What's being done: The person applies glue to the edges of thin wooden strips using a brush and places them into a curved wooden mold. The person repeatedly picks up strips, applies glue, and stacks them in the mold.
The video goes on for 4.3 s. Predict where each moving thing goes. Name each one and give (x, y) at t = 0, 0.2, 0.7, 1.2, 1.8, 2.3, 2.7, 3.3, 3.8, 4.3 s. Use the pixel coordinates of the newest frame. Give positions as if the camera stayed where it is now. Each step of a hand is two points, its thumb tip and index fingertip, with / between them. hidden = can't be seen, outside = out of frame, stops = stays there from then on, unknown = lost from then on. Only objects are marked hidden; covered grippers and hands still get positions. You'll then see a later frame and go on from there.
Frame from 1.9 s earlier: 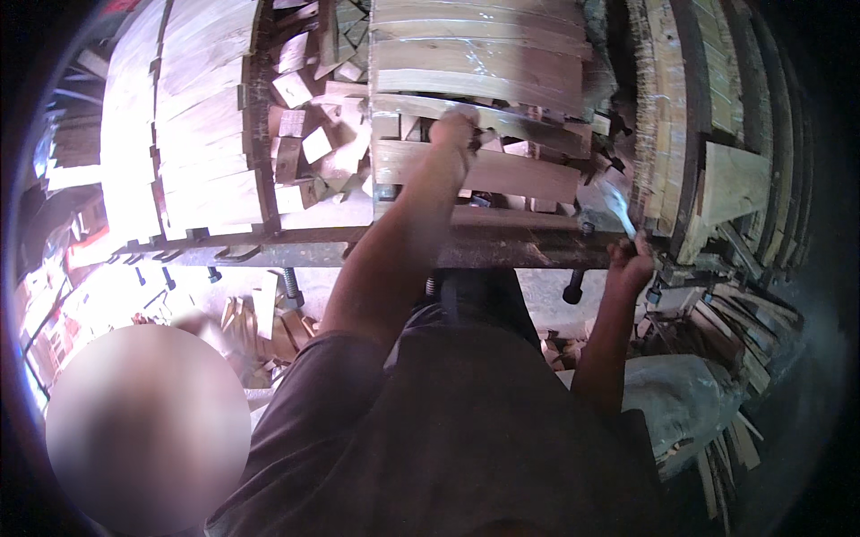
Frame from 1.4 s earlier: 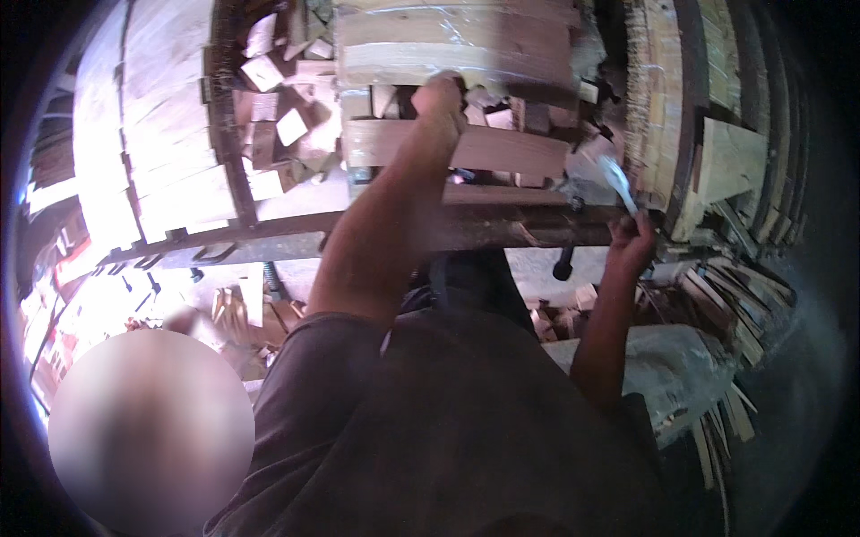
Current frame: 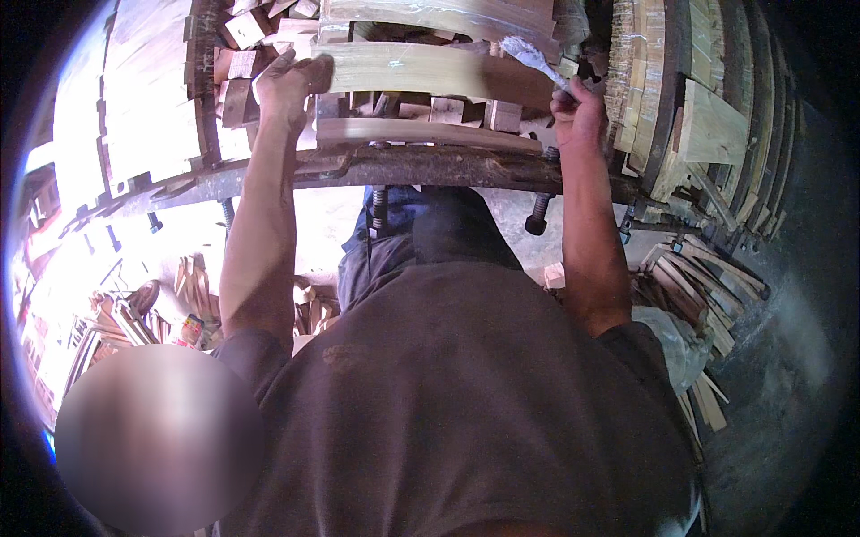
glue brush: (537, 63) (539, 44) outside outside outside (347, 76) (425, 39) (480, 4) outside outside
curved wooden strip: (430, 68) (420, 46) (352, 26) (388, 48) (388, 50) (363, 92) (390, 79) (401, 69) (405, 61) (403, 54)
left hand: (319, 64)/(298, 55) (289, 55)/(277, 46) (225, 102)/(217, 99) (300, 171)/(268, 149) (296, 162)/(262, 139) (317, 157)/(268, 131) (314, 165)/(268, 145) (307, 169)/(256, 148) (304, 168)/(256, 145) (307, 175)/(261, 152)
right hand: (571, 78)/(566, 82) (578, 58)/(572, 65) outside outside outside outside/(410, 9) outside/(481, 6) outside outside outside

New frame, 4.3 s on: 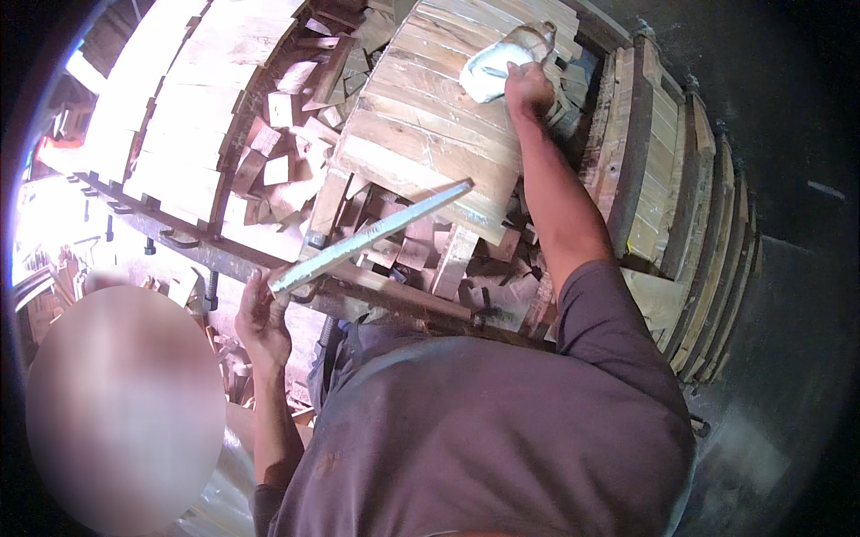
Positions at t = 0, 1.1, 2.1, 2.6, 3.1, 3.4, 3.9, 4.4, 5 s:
glue brush: (494, 72) (434, 215) (469, 189) (465, 210) (305, 243) (492, 184) (509, 75) hidden hidden
curved wooden strip: (372, 235) (365, 237) (364, 240) (360, 235) (343, 238) (357, 221) (352, 197) (364, 211) (408, 215)
left hand: (285, 297)/(260, 268) (286, 281)/(259, 244) (282, 283)/(251, 250) (276, 273)/(246, 240) (273, 271)/(241, 237) (267, 262)/(237, 233) (259, 228)/(252, 208) (281, 213)/(283, 196) (328, 186)/(324, 172)
right hand: (505, 69)/(520, 74) (485, 211)/(478, 216) (493, 192)/(501, 194) (480, 216)/(485, 212) (348, 237)/(350, 230) (514, 186)/(516, 184) (514, 80)/(534, 69) (460, 225)/(463, 214) (480, 264)/(488, 253)

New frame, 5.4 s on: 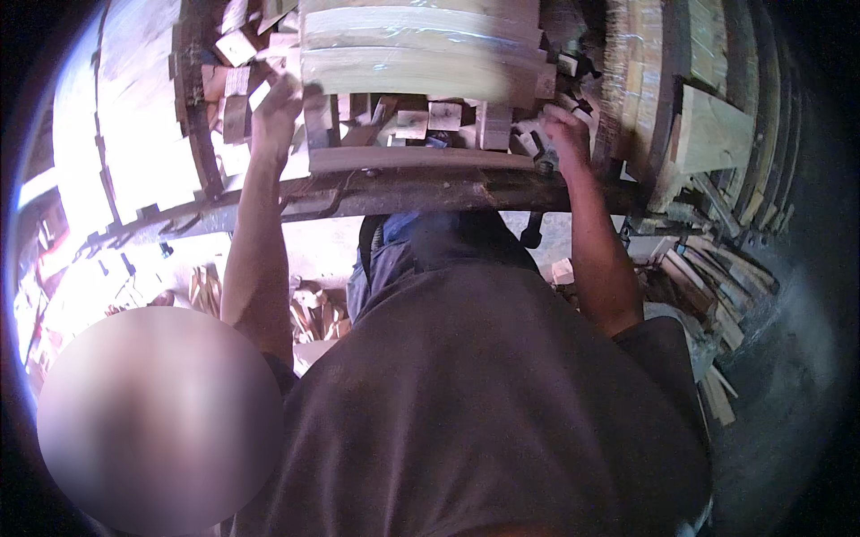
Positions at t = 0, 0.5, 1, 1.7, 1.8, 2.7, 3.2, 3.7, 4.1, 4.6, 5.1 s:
narrow wooden strip: (423, 158) (411, 142) (253, 143) (138, 157) stops
wide wooden board with a knot: (715, 132) (715, 132) (715, 132) (715, 132) (715, 132) (690, 142) (621, 143) (438, 140) (440, 141) (437, 138) (418, 161)
left hand: (296, 103)/(286, 85) (297, 138)/(280, 123) (195, 149)/(209, 134) (176, 195)/(171, 187) (191, 203)/(178, 197) (322, 232)/(301, 200) (488, 169)/(497, 124) (303, 143)/(312, 126) (311, 138)/(321, 115) (314, 117)/(310, 114) (262, 166)/(270, 153)
right hand: (540, 123)/(541, 113) (535, 150)/(538, 137) (352, 169)/(348, 154) (654, 183)/(652, 178) (667, 170)/(662, 165) (646, 153)/(633, 130) (607, 166)/(601, 143) (562, 150)/(562, 144) (562, 153)/(561, 143) (565, 155)/(563, 145) (585, 166)/(587, 139)

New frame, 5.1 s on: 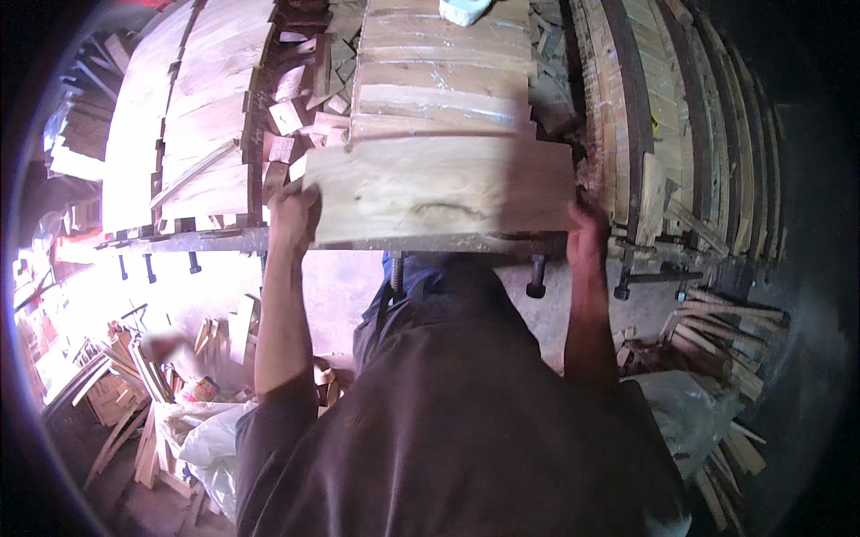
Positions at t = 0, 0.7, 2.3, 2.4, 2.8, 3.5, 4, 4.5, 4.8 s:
wide wooden board with a knot: (438, 187) (289, 327) hidden hidden hidden hidden hidden hidden hidden
left hand: (313, 190)/(320, 184) (266, 322)/(267, 308) (213, 385)/(217, 382) (210, 385)/(215, 382) (148, 371)/(152, 363) (68, 319)/(66, 305) (62, 320)/(60, 308) (67, 344)/(65, 336) (70, 351)/(70, 343)
right hand: (571, 202)/(571, 185) (386, 297)/(378, 257) (161, 202)/(159, 206) (152, 205)/(149, 209) (79, 339)/(79, 340) (91, 419)/(92, 423) (85, 408)/(86, 411) (98, 421)/(100, 425) (100, 424)/(101, 427)

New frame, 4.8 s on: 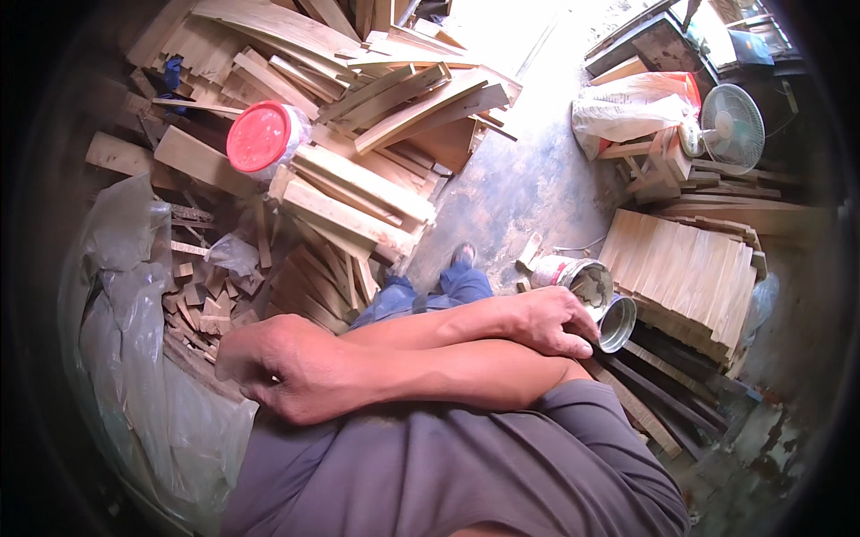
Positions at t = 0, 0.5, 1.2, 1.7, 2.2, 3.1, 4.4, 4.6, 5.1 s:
flat curved wooden slat: (450, 111) (450, 111) (430, 146) (435, 169) (418, 89) stops
pale curved wooden slat: (329, 226) (329, 226) (329, 226) (333, 220) (343, 228) (340, 243) (324, 241) (310, 255) (336, 193)
pale wooden slat: (363, 181) (363, 181) (363, 181) (363, 181) (363, 181) (382, 138) hidden hidden hidden
long wooden slat: hidden hidden hidden hidden hidden (353, 190) (364, 203) (367, 190) (385, 139)
left hand: (583, 353)/(592, 338) (521, 191)/(518, 184) (407, 231)/(395, 236) (405, 224)/(390, 233) (386, 225)/(358, 253) (383, 250)/(378, 248) (358, 244)/(353, 247) (353, 256)/(343, 260) (384, 213)/(369, 224)
right hand: (258, 391)/(236, 373) (376, 176)/(350, 163) (479, 138)/(484, 121) (495, 170)/(487, 168) (515, 110)/(515, 99) (457, 178)/(453, 158) (403, 255)/(401, 236) (412, 234)/(402, 232) (454, 174)/(449, 161)

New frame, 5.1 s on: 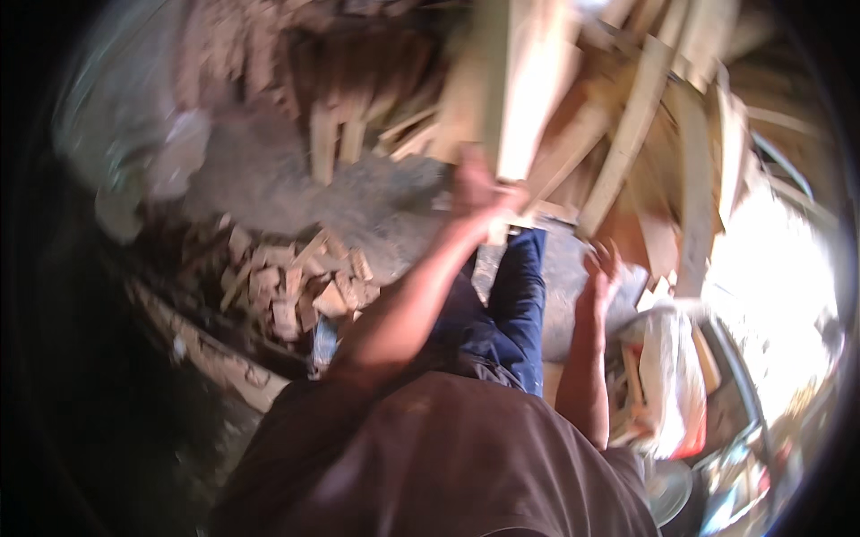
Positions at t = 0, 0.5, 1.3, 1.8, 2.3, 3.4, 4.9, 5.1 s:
pale curved wooden slat: (521, 94) (535, 126) stops
left hand: (515, 184)/(491, 163) (539, 275)/(552, 242) (392, 272)/(399, 243) (478, 438)/(508, 413) (431, 461)/(461, 444) (283, 310)/(289, 301) (245, 269)/(245, 252) (270, 287)/(270, 273)
right hand: (589, 255)/(603, 240) (345, 305)/(317, 276) (233, 394)/(214, 389) (238, 418)/(219, 413) (192, 408)/(180, 403) (195, 297)/(193, 292) (328, 317)/(334, 298) (347, 339)/(351, 317)

